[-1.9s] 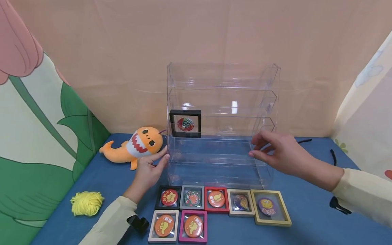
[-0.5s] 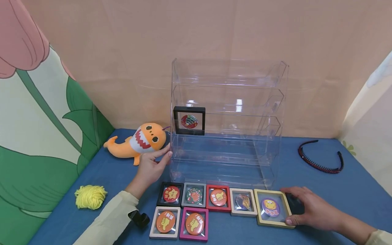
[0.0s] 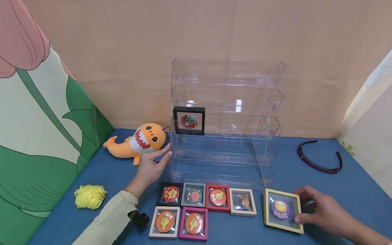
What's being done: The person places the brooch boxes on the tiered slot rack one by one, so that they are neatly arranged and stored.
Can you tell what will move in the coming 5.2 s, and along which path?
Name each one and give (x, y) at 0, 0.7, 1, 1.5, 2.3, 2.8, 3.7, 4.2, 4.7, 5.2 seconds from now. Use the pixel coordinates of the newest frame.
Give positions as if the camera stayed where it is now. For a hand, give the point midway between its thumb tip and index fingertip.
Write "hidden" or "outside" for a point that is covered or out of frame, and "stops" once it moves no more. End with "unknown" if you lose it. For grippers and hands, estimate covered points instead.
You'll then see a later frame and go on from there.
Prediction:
yellow brooch box with purple badge: (284, 211) (287, 206) (290, 185) (287, 159) (248, 119) (234, 115) (229, 118) (225, 122) (222, 122) (220, 122)
right hand: (289, 206) (298, 194) (304, 175) (304, 150) (263, 112) (247, 108) (241, 111) (236, 115) (234, 115) (232, 115)

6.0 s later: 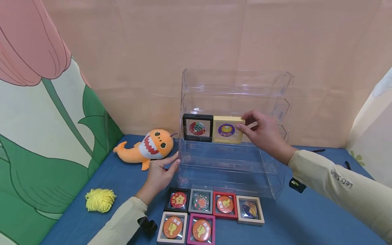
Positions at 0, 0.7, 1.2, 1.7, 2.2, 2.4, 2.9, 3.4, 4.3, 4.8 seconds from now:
right hand: (237, 123) (248, 129) (259, 171) (256, 209) (253, 208) (252, 209) (253, 211) (257, 214) (260, 204) (260, 199)

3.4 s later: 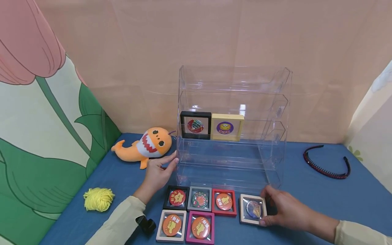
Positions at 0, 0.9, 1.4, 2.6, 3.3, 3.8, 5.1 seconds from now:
cream brooch box with dark blue badge: (254, 210) (254, 210) (254, 203) (239, 162) (216, 150) (206, 150) (193, 153)
right hand: (256, 210) (259, 201) (259, 196) (248, 159) (223, 148) (211, 149) (199, 152)

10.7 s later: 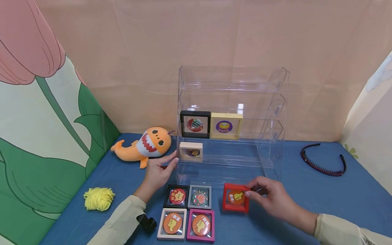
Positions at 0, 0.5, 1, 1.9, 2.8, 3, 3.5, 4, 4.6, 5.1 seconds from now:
red brooch box: (236, 198) (234, 176) (228, 156) (218, 150) (214, 153) stops
right hand: (242, 192) (243, 172) (237, 153) (224, 148) (220, 150) (220, 150) (222, 151) (210, 213) (207, 223) (213, 228)

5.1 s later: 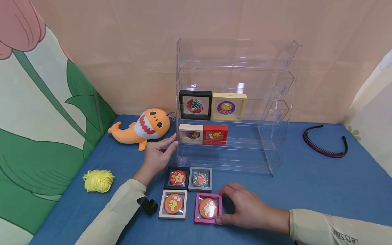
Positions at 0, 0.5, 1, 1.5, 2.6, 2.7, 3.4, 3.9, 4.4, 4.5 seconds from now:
magenta brooch box: (208, 208) (213, 210) (214, 213) (221, 208) (246, 159) (247, 153) (246, 132) (242, 132) stops
right hand: (213, 208) (219, 210) (221, 206) (229, 200) (256, 158) (257, 152) (256, 132) (251, 131) stops

